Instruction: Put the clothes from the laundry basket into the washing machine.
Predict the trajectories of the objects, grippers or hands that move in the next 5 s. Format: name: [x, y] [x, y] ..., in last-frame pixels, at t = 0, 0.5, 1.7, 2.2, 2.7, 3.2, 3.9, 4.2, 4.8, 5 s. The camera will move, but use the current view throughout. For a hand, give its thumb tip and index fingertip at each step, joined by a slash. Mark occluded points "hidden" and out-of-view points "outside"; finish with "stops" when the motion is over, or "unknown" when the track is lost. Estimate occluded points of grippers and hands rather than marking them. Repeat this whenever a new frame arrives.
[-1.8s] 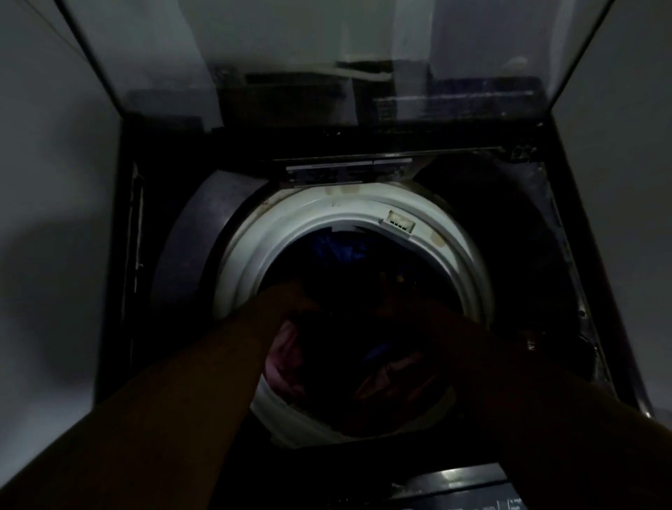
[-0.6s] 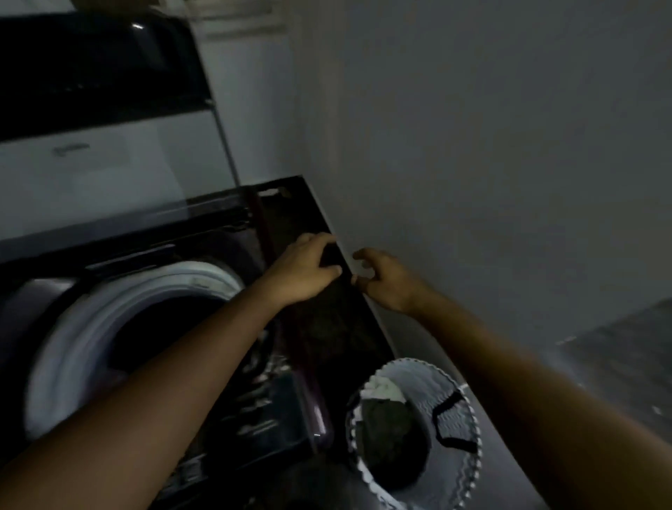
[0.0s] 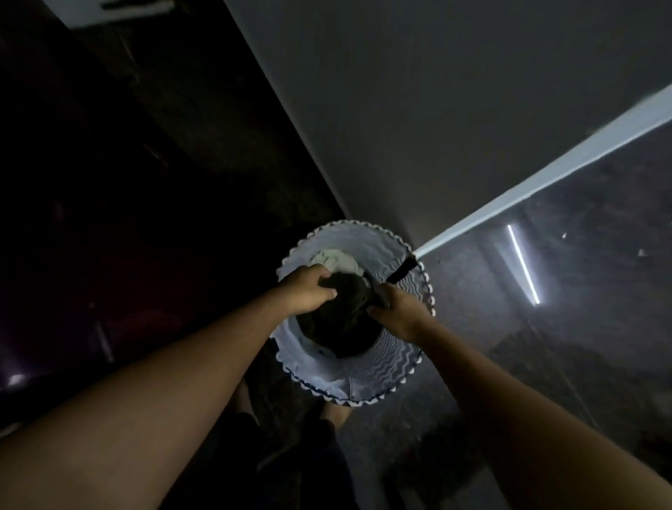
olive green printed shirt: [344, 303] [344, 290] [366, 296] hidden hidden hidden outside outside hidden hidden
left hand: [337, 290]/[328, 271] [341, 296]/[323, 266] [344, 302]/[339, 283] outside unknown
right hand: [371, 308]/[374, 291] [348, 308]/[356, 295] [372, 279]/[347, 270] [458, 349]/[513, 221] unknown

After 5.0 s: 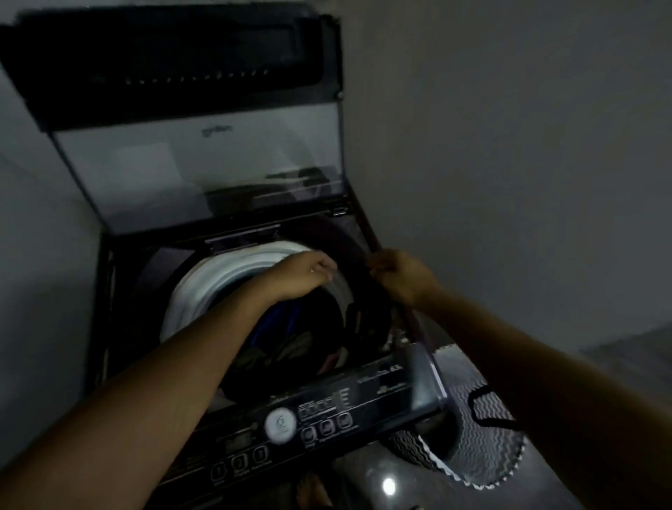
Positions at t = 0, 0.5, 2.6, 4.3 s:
white towel: [427, 392] [427, 392] [520, 414] [619, 393]
left hand: [329, 280]/[337, 272] [539, 343]/[537, 339] [476, 403]/[462, 384] [564, 387]/[562, 380]
right hand: [376, 277]/[369, 270] [558, 361]/[543, 351] [536, 390]/[550, 398] outside/[663, 416]

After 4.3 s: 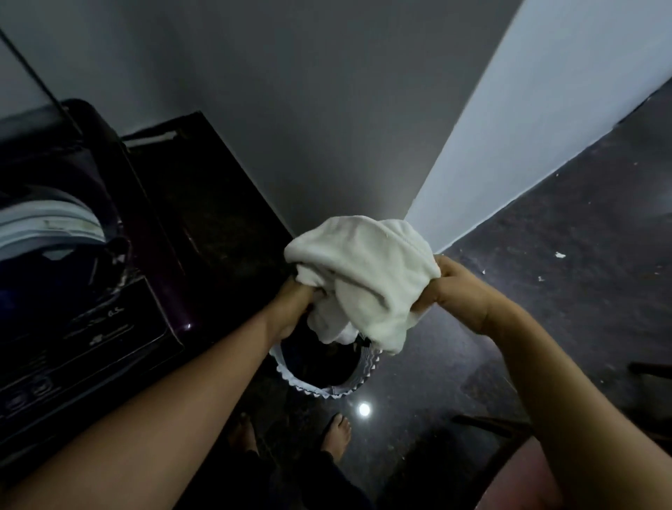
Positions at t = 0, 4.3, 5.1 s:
white towel: [362, 273] [33, 320] [32, 318]
left hand: [328, 282]/[331, 276] [7, 340]/[25, 319] [307, 236]/[308, 222]
right hand: [413, 308]/[394, 285] [49, 307]/[54, 290] [346, 256]/[346, 242]

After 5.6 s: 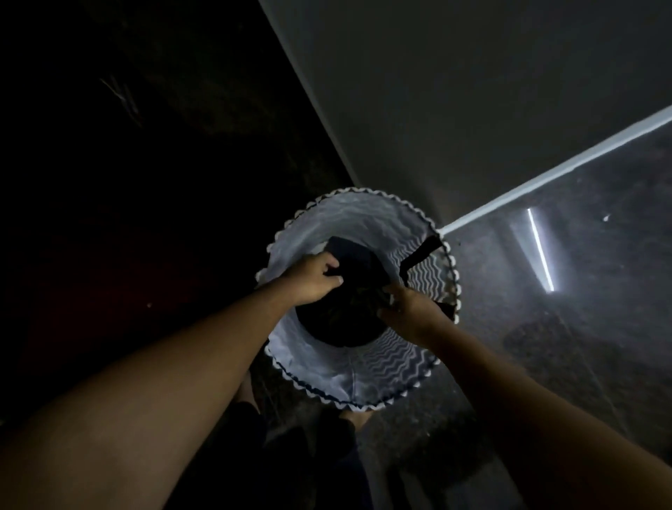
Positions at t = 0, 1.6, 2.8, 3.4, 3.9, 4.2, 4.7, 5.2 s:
khaki brown garment: [344, 313] [364, 279] hidden outside outside stops
left hand: [342, 280]/[338, 266] [340, 249]/[357, 253] unknown
right hand: [379, 311]/[385, 288] [391, 275]/[353, 267] unknown

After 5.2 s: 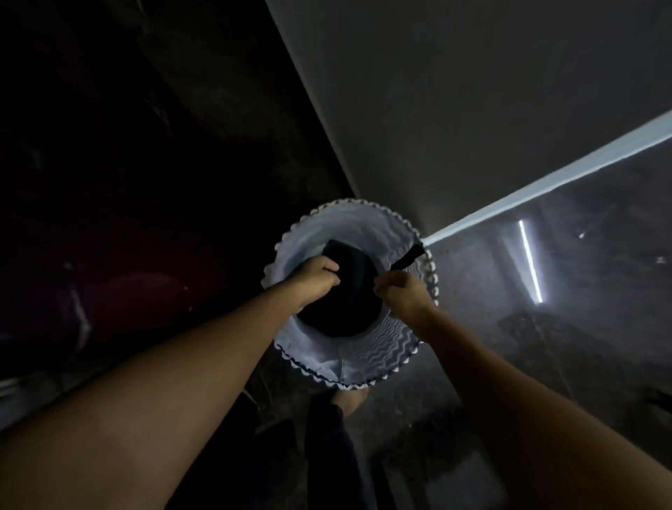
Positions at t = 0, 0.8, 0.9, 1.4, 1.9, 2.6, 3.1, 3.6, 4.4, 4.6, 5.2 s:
dark blue striped shirt: [346, 289] [338, 285] [337, 284] [369, 281] [380, 295] hidden hidden hidden hidden hidden outside

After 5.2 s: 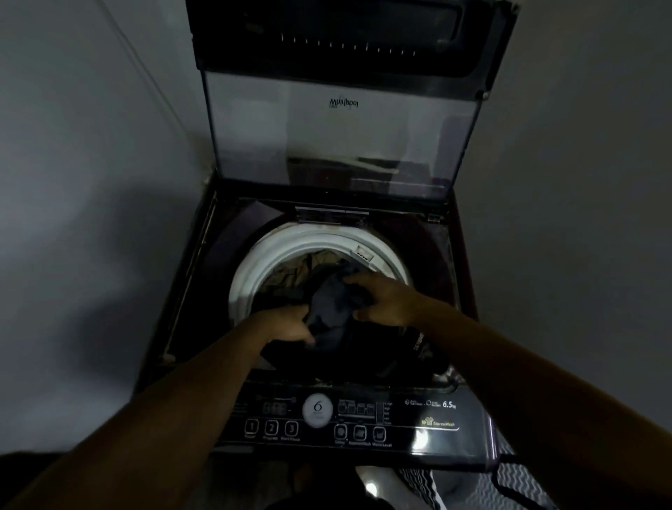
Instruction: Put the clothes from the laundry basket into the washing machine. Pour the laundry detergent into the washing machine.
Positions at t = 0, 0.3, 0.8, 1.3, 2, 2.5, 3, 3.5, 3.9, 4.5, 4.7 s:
dark blue striped shirt: [334, 310] [337, 322] [331, 329] [335, 322] [314, 380] hidden hidden hidden hidden hidden hidden
colorful detergent packet: hidden hidden [78, 509] [78, 509] [78, 509] [78, 509] [78, 509] [78, 509] [72, 504] [85, 496] [95, 497]
left hand: [315, 344]/[315, 312] [312, 342]/[312, 325] [310, 341]/[303, 330] [314, 343]/[310, 320] [98, 335]/[72, 277] outside outside outside [71, 509]/outside [72, 500]/[63, 505] [81, 505]/[79, 505]
right hand: [355, 315]/[347, 280] [369, 346]/[373, 340] [359, 328]/[349, 310] [361, 335]/[354, 320] [230, 315]/[215, 282] outside/[20, 440] outside outside outside/[66, 497] [89, 501]/[88, 490] [99, 501]/[99, 494]

